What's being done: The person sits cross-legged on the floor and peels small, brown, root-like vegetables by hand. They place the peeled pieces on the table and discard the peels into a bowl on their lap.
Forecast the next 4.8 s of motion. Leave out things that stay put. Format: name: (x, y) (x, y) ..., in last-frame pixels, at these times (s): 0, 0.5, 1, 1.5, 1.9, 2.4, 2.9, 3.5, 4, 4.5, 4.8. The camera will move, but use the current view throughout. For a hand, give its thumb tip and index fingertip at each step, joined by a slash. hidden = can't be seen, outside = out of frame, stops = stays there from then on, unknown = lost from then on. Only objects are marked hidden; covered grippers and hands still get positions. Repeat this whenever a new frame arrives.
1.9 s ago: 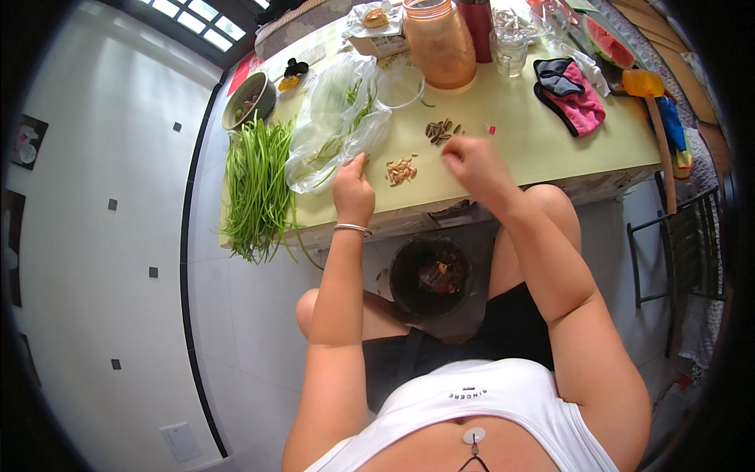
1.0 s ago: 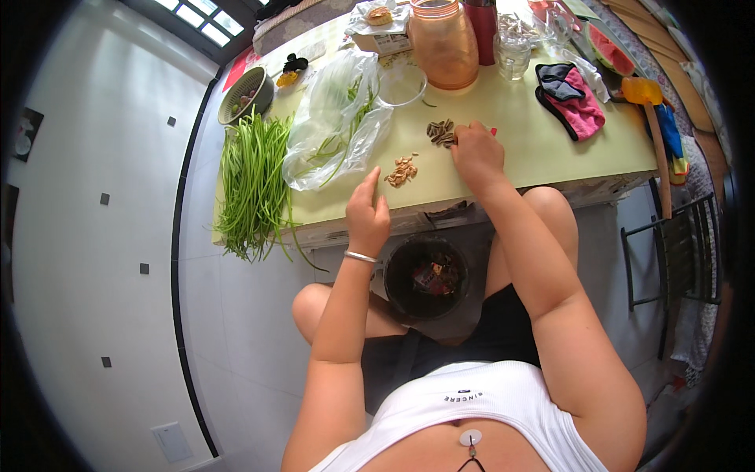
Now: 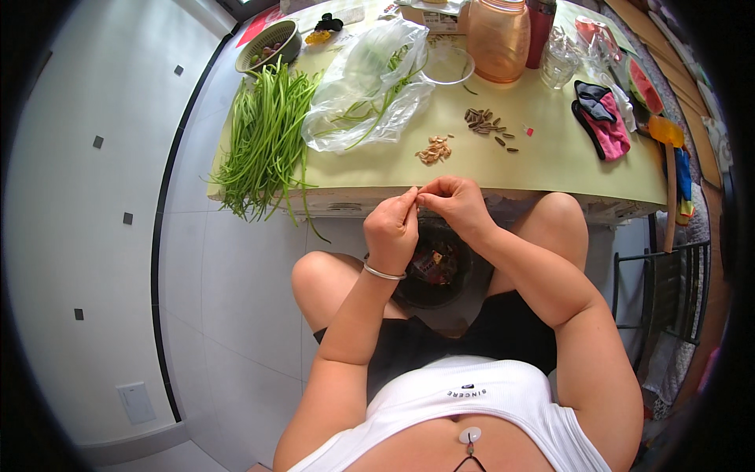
small brown seed-like piece: (419, 191) (421, 200) (415, 209) (413, 221) (416, 200) (419, 174) hidden hidden hidden hidden hidden
small brown seed-like piece: hidden hidden hidden hidden hidden hidden (426, 186) (421, 195) (415, 205) (423, 225) (413, 168)
left hand: (413, 200)/(416, 188) (418, 209)/(419, 199) (409, 211)/(409, 203) (407, 223)/(409, 219) (415, 239)/(420, 236) (415, 174)/(418, 169) (425, 195)/(425, 180) (420, 208)/(419, 194) (411, 208)/(410, 200) (417, 230)/(417, 232) (412, 169)/(413, 161)
right hand: (421, 194)/(420, 197) (423, 204)/(424, 206) (419, 207)/(421, 210) (426, 220)/(423, 220) (495, 141)/(494, 138) (497, 137)/(500, 136) (429, 191)/(427, 193) (421, 200)/(425, 203) (420, 205)/(422, 207) (436, 240)/(435, 233) (503, 145)/(500, 141)

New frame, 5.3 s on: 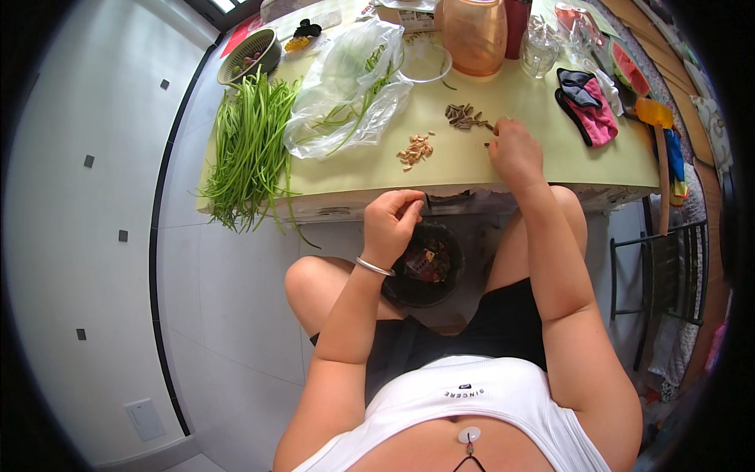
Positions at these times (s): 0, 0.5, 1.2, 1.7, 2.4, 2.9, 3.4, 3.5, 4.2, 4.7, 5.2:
small brown seed-like piece: (487, 145) (416, 194) (405, 196) (404, 202) (404, 212) (411, 221) (408, 223) (409, 224) hidden hidden hidden
left hand: (418, 202)/(420, 197) (415, 200)/(416, 186) (404, 204)/(402, 196) (405, 208)/(401, 194) (401, 211)/(402, 205) (402, 213)/(404, 214) (404, 219)/(404, 222) (405, 222)/(405, 225) (419, 247)/(414, 238) (419, 232)/(413, 225) (407, 212)/(406, 200)
right hand: (501, 143)/(500, 135) (423, 202)/(424, 193) (407, 197)/(408, 200) (408, 200)/(409, 201) (406, 209)/(409, 210) (416, 217)/(415, 216) (413, 223)/(414, 221) (415, 215)/(416, 214) (468, 126)/(465, 120) (470, 127)/(468, 125) (438, 144)/(439, 141)

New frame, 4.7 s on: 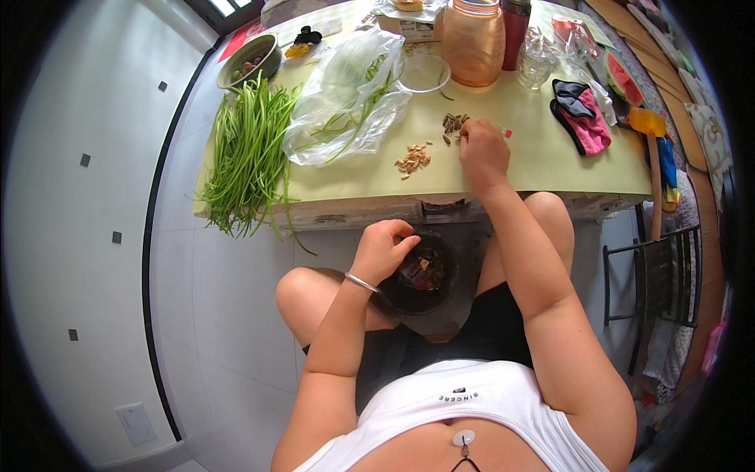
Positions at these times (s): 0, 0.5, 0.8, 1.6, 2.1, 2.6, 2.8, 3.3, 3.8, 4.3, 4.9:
small brown seed-like piece: hidden (429, 144) (402, 200) (397, 208) (395, 211) (398, 217) (396, 214) (393, 214) (402, 234) (389, 209) (400, 181)
left hand: (416, 239)/(410, 232) (404, 219)/(403, 207) (397, 215)/(397, 196) (396, 216)/(395, 210) (396, 217)/(393, 205) (398, 220)/(397, 210) (397, 219)/(396, 208) (393, 219)/(388, 210) (396, 227)/(395, 224) (388, 211)/(387, 210) (394, 188)/(397, 183)
right hand: (466, 137)/(464, 135) (436, 154)/(436, 150) (403, 206)/(402, 207) (401, 211)/(400, 211) (398, 211)/(400, 215) (399, 216)/(403, 218) (399, 214)/(401, 218) (398, 213)/(399, 216) (402, 232)/(403, 232) (410, 242)/(414, 233) (478, 141)/(472, 135)

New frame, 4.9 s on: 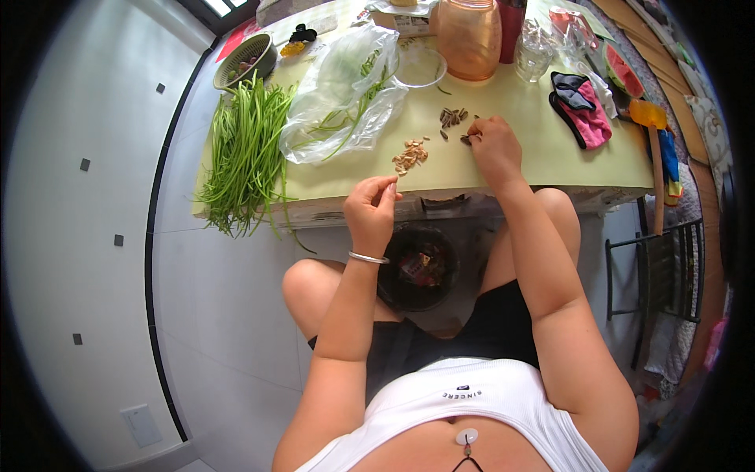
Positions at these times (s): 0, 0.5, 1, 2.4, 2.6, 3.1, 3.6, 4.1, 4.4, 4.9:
small brown seed-like piece: hidden (403, 192) (396, 197) (394, 221) (393, 223) (395, 215) (400, 211) (391, 219) (394, 223) (382, 198)
left hand: (391, 185)/(394, 180) (397, 197)/(396, 186) (392, 208)/(394, 196) (390, 223)/(390, 214) (390, 222)/(387, 212) (395, 219)/(393, 209) (396, 215)/(395, 207) (386, 215)/(383, 212) (388, 223)/(387, 219) (380, 200)/(377, 197)
right hand: (476, 135)/(469, 130) (404, 194)/(404, 198) (396, 200)/(398, 204) (401, 225)/(398, 223) (397, 222)/(395, 221) (397, 215)/(399, 216) (403, 212)/(404, 214) (395, 224)/(399, 227) (397, 225)/(401, 228) (416, 250)/(415, 247)

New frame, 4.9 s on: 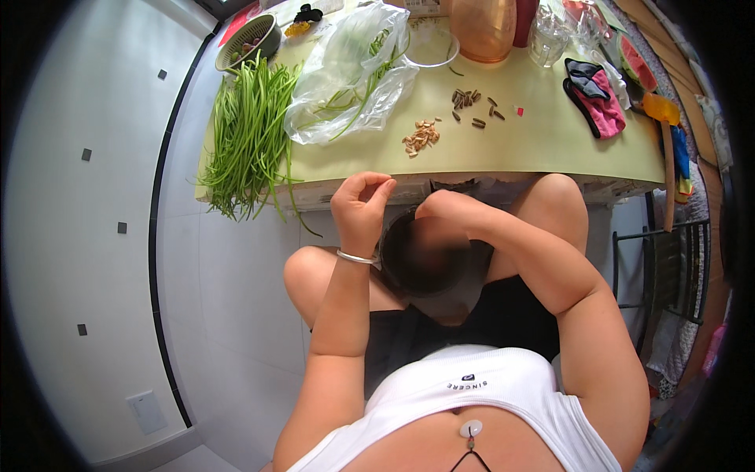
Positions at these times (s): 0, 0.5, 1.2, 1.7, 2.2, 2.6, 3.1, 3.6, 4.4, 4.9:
small brown seed-like piece: (393, 179) (403, 154) hidden hidden hidden hidden hidden hidden hidden hidden
small brown seed-like piece: hidden hidden (418, 172) (410, 184) (406, 187) (410, 188) (408, 191) (407, 206) (399, 155) (394, 155)
left hand: (390, 181)/(388, 178) (398, 162)/(398, 152) (415, 183)/(414, 173) (394, 183)/(395, 180) (403, 196)/(404, 183) (407, 199)/(409, 186) (406, 199)/(403, 187) (401, 203)/(399, 197) (399, 164)/(399, 153) (421, 199)/(419, 191)
right hand: (427, 235)/(425, 232) (482, 122)/(484, 116) (426, 175)/(428, 170) (418, 177)/(420, 175) (407, 188)/(409, 190) (410, 193)/(411, 193) (411, 191)/(413, 193) (414, 201)/(415, 201) (421, 171)/(414, 188) (420, 156)/(402, 184)

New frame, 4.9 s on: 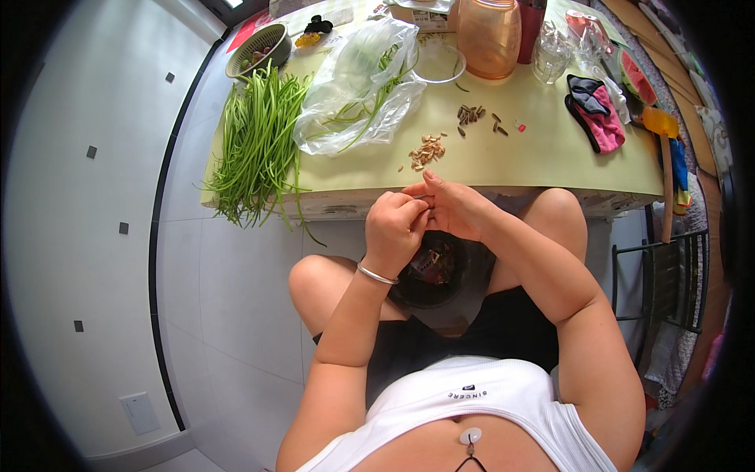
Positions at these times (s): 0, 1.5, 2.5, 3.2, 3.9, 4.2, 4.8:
small brown seed-like piece: (428, 208) (411, 200) (409, 208) (410, 218) (434, 154) hidden hidden
small brown seed-like piece: (461, 131) (461, 131) (461, 131) (461, 131) (461, 131) (461, 131) (435, 167)
left hand: (425, 212)/(423, 203) (410, 211)/(412, 199) (407, 213)/(406, 205) (401, 210)/(403, 210) (422, 241)/(421, 240) (425, 244)/(421, 238) (422, 227)/(418, 224)
right hand: (426, 169)/(407, 197) (412, 205)/(418, 207) (413, 207)/(415, 210) (422, 222)/(419, 220) (437, 158)/(440, 157) (457, 135)/(460, 129) (466, 141)/(468, 136)

